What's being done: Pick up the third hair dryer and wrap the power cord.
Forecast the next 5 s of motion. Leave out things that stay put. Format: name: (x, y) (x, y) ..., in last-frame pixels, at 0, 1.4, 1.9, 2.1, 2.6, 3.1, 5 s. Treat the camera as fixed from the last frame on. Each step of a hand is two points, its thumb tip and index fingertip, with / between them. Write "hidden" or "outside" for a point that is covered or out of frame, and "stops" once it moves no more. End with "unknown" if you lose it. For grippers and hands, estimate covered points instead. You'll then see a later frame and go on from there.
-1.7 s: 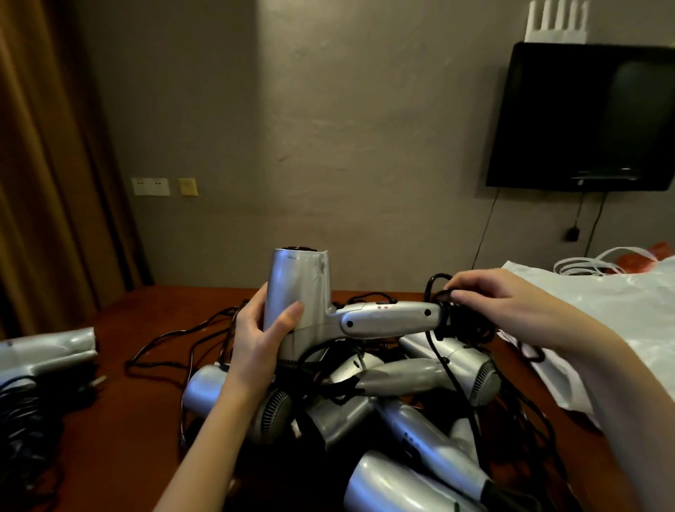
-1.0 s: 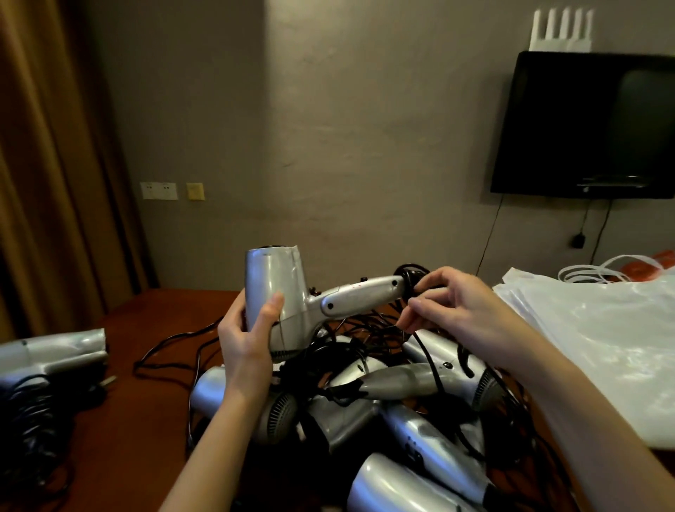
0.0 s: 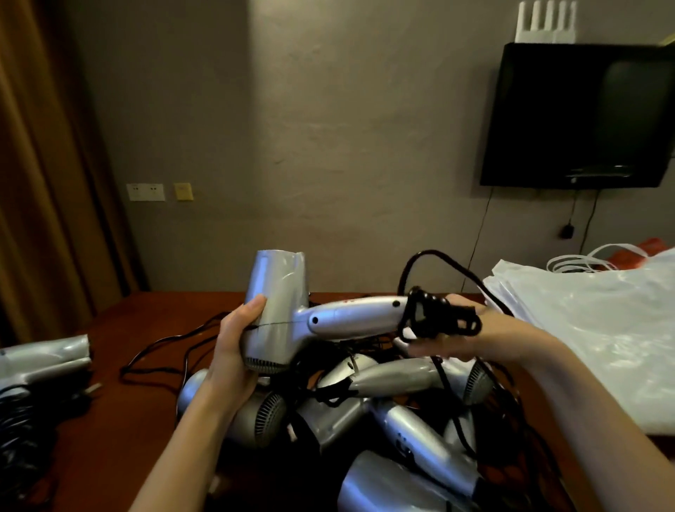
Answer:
silver folding hair dryer with black cord: (306, 320) (323, 326) (307, 319) (305, 312) (299, 322) (320, 346) (308, 330)
left hand: (272, 301)/(299, 311) (305, 314)/(281, 278) (276, 310)/(275, 296) (270, 308)/(267, 290) (259, 307)/(283, 306) (284, 326)/(292, 311) (271, 306)/(300, 316)
right hand: (396, 351)/(429, 357) (446, 310)/(448, 335) (445, 325)/(452, 359) (390, 322)/(404, 354) (379, 339)/(408, 381) (395, 304)/(423, 326) unknown

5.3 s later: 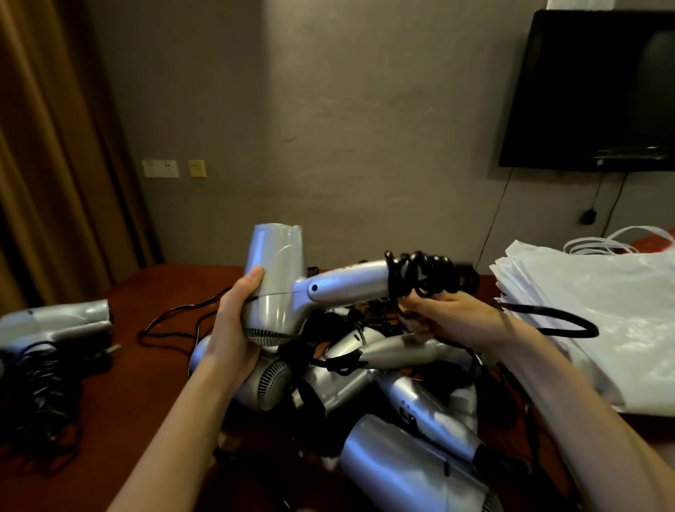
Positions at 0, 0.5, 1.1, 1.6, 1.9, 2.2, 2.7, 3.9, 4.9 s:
silver folding hair dryer with black cord: (304, 290) (306, 304) (324, 304) (326, 298) (302, 285) (289, 272) (319, 293) (336, 310) (289, 271)
left hand: (264, 271)/(304, 282) (270, 270)/(300, 287) (293, 286)/(290, 257) (306, 290)/(270, 243) (268, 271)/(264, 258) (247, 261)/(262, 263) (283, 264)/(311, 284) (300, 283)/(312, 276) (247, 258)/(259, 265)
right hand: (379, 300)/(409, 312) (401, 344)/(407, 335) (425, 271)/(417, 262) (407, 260)/(399, 272) (372, 273)/(358, 245) (360, 296)/(342, 306) (406, 337)/(418, 341) (420, 267)/(409, 284) (378, 301)/(366, 305)

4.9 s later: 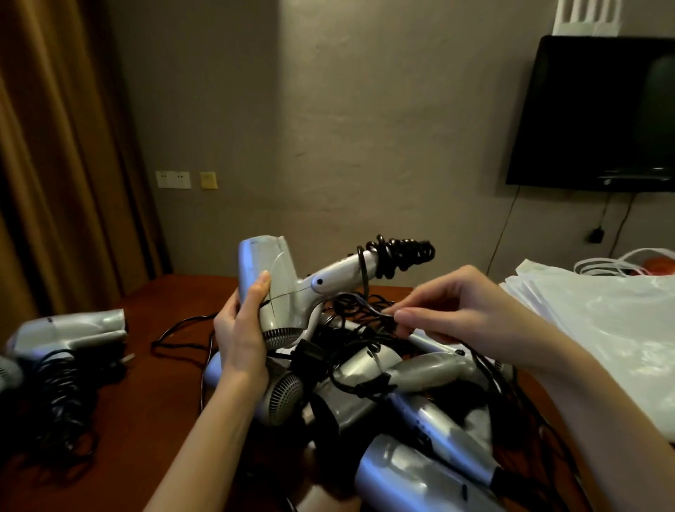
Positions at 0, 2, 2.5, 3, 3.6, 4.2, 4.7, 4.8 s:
silver folding hair dryer with black cord: (308, 287) (324, 299) (351, 332) (332, 314) (311, 290) (341, 336) (335, 311) (335, 312)
left hand: (267, 274)/(276, 280) (284, 282)/(302, 288) (321, 313)/(317, 277) (310, 297)/(281, 256) (277, 276)/(279, 280) (306, 301)/(319, 301) (305, 288)/(296, 263) (304, 289)/(293, 261)
right hand: (397, 319)/(383, 323) (396, 325)/(402, 346) (425, 300)/(437, 324) (450, 297)/(439, 305) (410, 313)/(384, 282) (423, 328)/(426, 319) (439, 289)/(420, 274) (436, 291)/(419, 275)

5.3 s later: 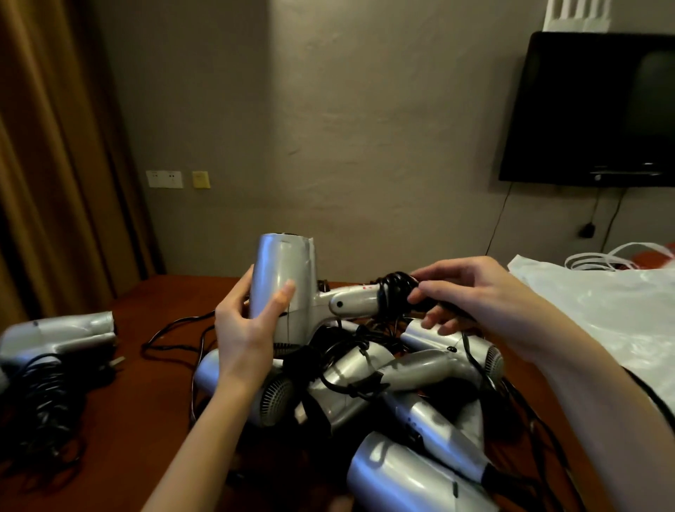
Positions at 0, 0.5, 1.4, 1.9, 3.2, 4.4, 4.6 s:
silver folding hair dryer with black cord: (321, 304) (298, 290) (347, 332) (340, 319) (342, 339) (229, 288) (142, 295)
left hand: (288, 284)/(278, 263) (255, 277)/(269, 279) (313, 307)/(317, 290) (321, 294)/(295, 266) (309, 303)/(319, 312) (176, 239)/(176, 250) (108, 279)/(72, 264)
right hand: (415, 287)/(403, 281) (388, 307)/(373, 315) (434, 301)/(437, 320) (403, 286)/(401, 304) (430, 368)/(424, 363) (270, 318)/(294, 259) (169, 322)/(221, 271)

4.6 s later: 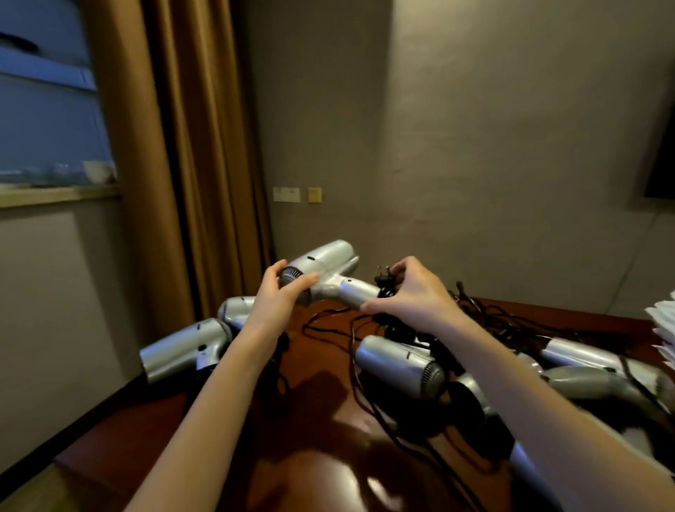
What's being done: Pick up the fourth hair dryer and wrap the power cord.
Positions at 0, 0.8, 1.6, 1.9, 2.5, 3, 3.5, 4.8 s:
silver folding hair dryer with black cord: (334, 283) (295, 318) (303, 313) stops
silver hair dryer with curved handle and black cord: (601, 380) (601, 380) (589, 390) (591, 379) (585, 278) (578, 222) (462, 207) (347, 222)
left hand: (318, 269)/(284, 258) (308, 341)/(310, 329) (528, 405)/(545, 377) (562, 350)/(543, 359) (541, 326)/(539, 335) (530, 304)/(507, 305) (497, 308)/(463, 288) (374, 295)/(368, 285)
right hand: (357, 305)/(388, 271) (310, 361)/(321, 363) (603, 384)/(566, 375) (573, 392)/(553, 369) (562, 317)/(573, 261) (501, 359)/(491, 312) (607, 249)/(610, 291) (402, 332)/(403, 333)

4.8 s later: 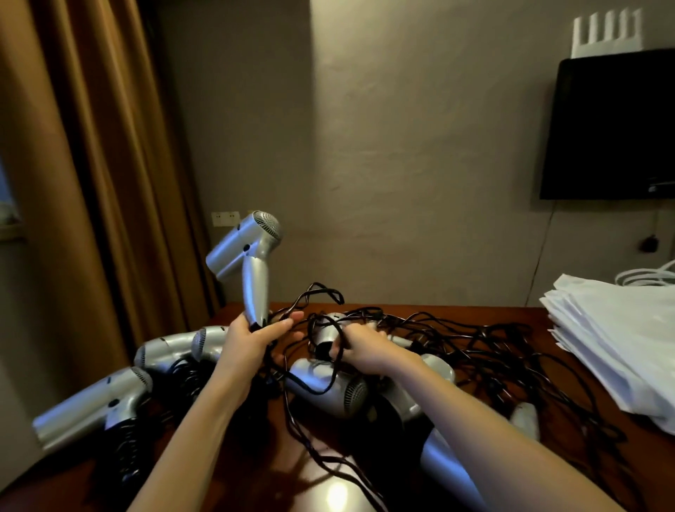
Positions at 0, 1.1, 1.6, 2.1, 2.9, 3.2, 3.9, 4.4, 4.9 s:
silver hair dryer with curved handle and black cord: (254, 255) (321, 199) (264, 203) (299, 240) (302, 197) (273, 207) (364, 252) (402, 257) (391, 294)
left hand: (292, 323)/(288, 313) (343, 261)/(340, 274) (297, 260)/(298, 282) (331, 287)/(330, 296) (341, 239)/(330, 250) (307, 257)/(291, 264) (402, 308)/(386, 308) (455, 340)/(442, 309) (371, 298)/(371, 303)
right hand: (330, 352)/(331, 353) (367, 312)/(365, 296) (376, 339)/(373, 314) (337, 255)/(336, 253) (343, 375)/(339, 395) (367, 388)/(369, 377) (473, 333)/(452, 315) (399, 297)/(414, 309) (433, 306)/(443, 318)

